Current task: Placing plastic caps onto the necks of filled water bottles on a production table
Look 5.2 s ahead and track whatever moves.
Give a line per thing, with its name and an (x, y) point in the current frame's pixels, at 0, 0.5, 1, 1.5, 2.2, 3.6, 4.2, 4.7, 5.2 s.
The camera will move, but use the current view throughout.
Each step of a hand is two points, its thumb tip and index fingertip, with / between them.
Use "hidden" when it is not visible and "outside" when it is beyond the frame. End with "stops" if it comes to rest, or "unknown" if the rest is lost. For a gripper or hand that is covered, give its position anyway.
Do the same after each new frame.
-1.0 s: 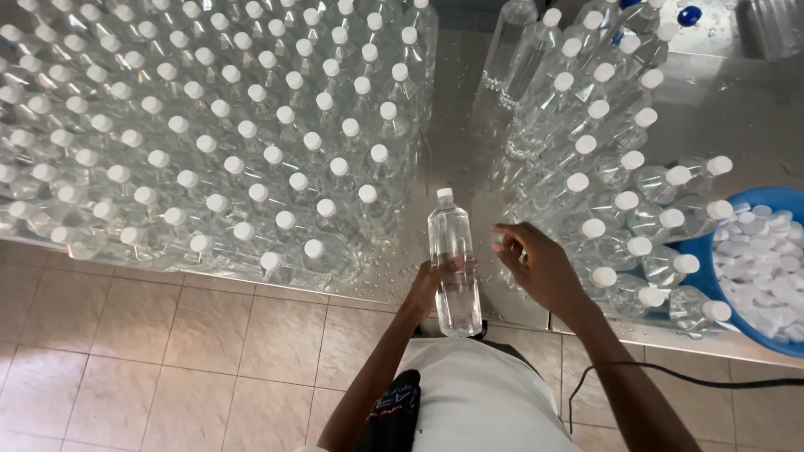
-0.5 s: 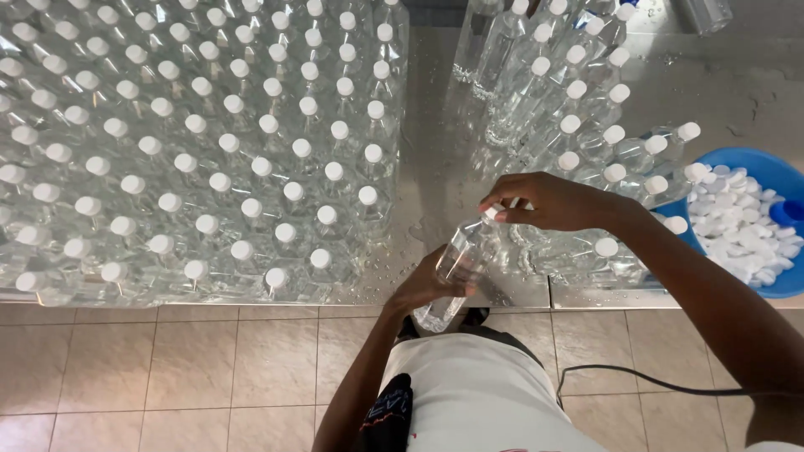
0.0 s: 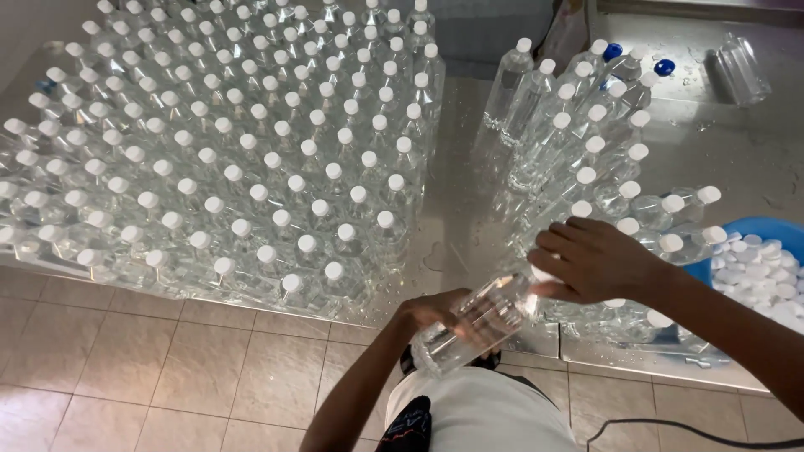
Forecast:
clear water bottle with white cap: (480, 320) (475, 298) (417, 294) (380, 271) stops
clear water bottle with white cap: (580, 309) (580, 309) (580, 309) (580, 309) (574, 293) (490, 288) (495, 312) (535, 336) (500, 311)
left hand: (480, 340)/(499, 304) (486, 323)/(465, 278) (442, 302)/(398, 280) (401, 297)/(388, 296) (530, 315)/(527, 280) (507, 293)/(501, 269) (501, 329)/(513, 283) (508, 346)/(529, 308) (491, 322)/(499, 283)
right hand: (530, 293)/(546, 264) (535, 270)/(529, 253) (414, 285)/(419, 273) (483, 249)/(488, 233) (587, 296)/(603, 285) (526, 222)/(512, 203) (548, 256)/(567, 261) (617, 316)/(614, 293) (552, 273)/(571, 306)

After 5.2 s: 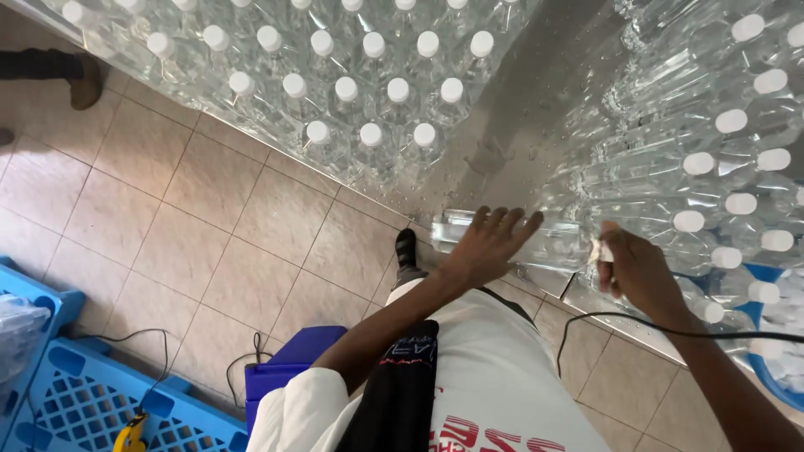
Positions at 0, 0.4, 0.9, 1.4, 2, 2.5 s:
clear water bottle with white cap: (523, 240) (415, 208) (395, 184) stops
clear water bottle with white cap: (678, 70) (678, 70) (678, 70) (647, 82) (611, 179) (562, 186)
left hand: (508, 248)/(538, 213) (439, 216)/(402, 196) (418, 221)/(389, 218) (505, 230)/(504, 224) (626, 218)/(600, 148) (592, 187)/(576, 183)
right hand: (606, 227)/(606, 268) (421, 205)/(435, 189) (569, 124)/(574, 106) (664, 46)/(694, 24) (697, 100)/(694, 91) (710, 106)/(702, 90)

